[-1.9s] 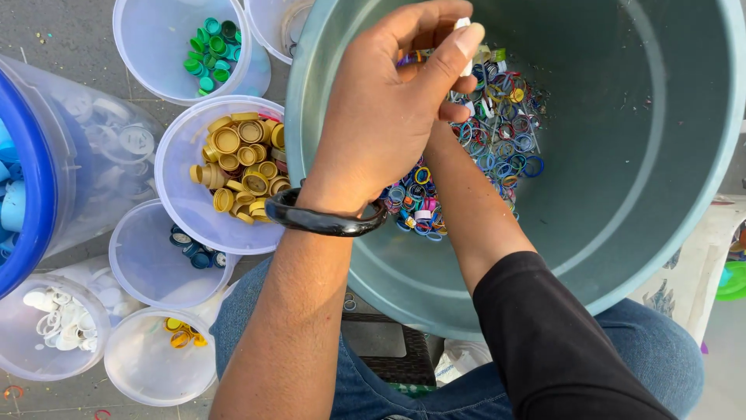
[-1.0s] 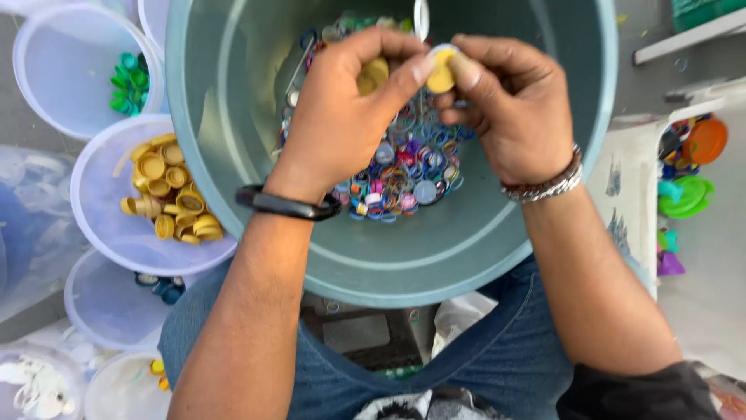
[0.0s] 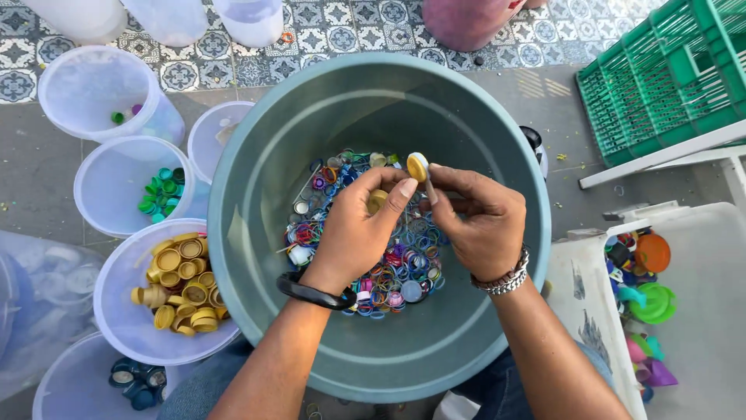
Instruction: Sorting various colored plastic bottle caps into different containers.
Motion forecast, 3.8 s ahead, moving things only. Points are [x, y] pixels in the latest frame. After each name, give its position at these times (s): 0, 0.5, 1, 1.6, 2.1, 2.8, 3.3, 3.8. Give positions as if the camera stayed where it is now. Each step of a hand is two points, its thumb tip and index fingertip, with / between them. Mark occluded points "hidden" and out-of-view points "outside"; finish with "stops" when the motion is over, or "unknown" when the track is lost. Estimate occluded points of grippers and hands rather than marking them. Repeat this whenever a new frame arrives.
gold cap with white rim: [417, 167] [407, 181] [405, 183] [392, 184] [400, 180] [405, 184] [381, 178] hidden
left hand: [413, 186]/[410, 185] [418, 186]/[410, 197] [421, 178]/[414, 189] [400, 183]/[395, 189] [395, 171]/[404, 187] [408, 179]/[405, 180] [400, 176]/[398, 194] [390, 186]/[380, 193]
right hand: [431, 191]/[430, 167] [425, 199]/[426, 173] [423, 190]/[430, 171] [410, 192]/[406, 173] [414, 197]/[411, 179] [420, 199]/[420, 183] [415, 195]/[405, 180] unknown

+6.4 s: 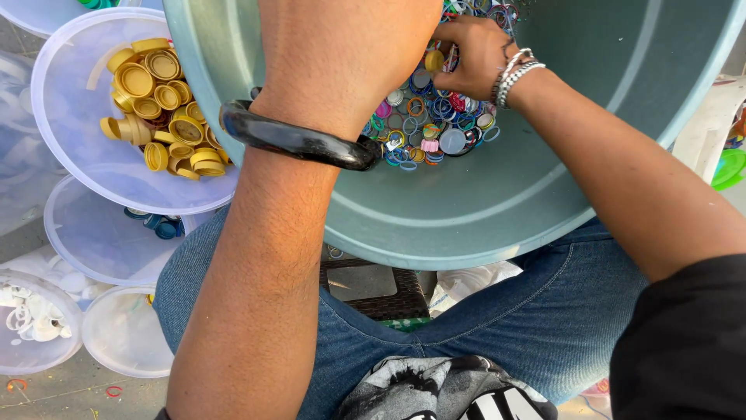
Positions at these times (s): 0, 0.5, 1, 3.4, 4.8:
right hand: [438, 79]/[432, 54] [413, 154]/[422, 148] [429, 161]/[433, 160] [437, 105]/[427, 95] [480, 16]/outside

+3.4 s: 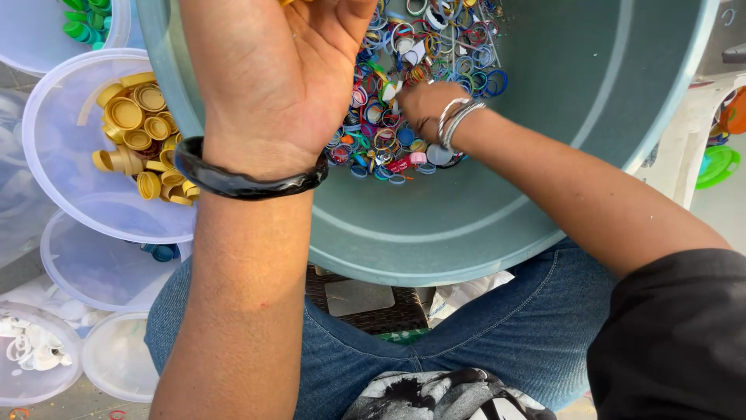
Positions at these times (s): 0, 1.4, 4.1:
right hand: [414, 115]/[405, 106] [453, 29]/[456, 4] [359, 117]/[347, 107]

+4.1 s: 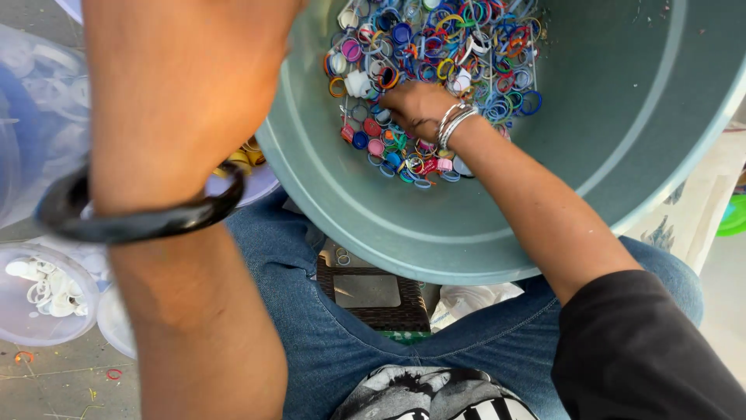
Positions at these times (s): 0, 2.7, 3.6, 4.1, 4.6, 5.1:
translucent tub of gold caps: [247, 173] [247, 173] [247, 173] [247, 173] [247, 173] [125, 115]
right hand: [395, 111]/[384, 100] [410, 50]/[406, 34] [399, 50]/[396, 32] [414, 44]/[413, 22] [457, 46]/[468, 45] [565, 198]/[558, 181]

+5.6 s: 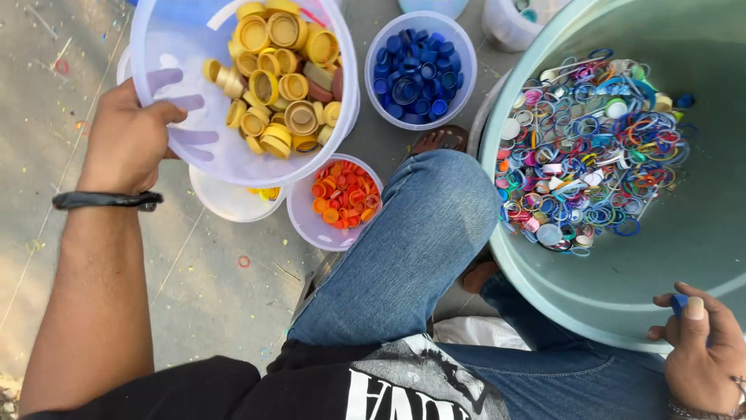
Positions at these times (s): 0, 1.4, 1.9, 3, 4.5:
translucent tub of gold caps: [247, 79] [324, 132] [324, 132] [324, 132] hidden
left hand: [178, 116]/[184, 83] [610, 110]/[608, 102] [612, 83]/[615, 77] unknown
right hand: [694, 303]/[679, 292] [582, 130]/[583, 125] [719, 141]/[745, 127] [740, 243]/[740, 236] outside

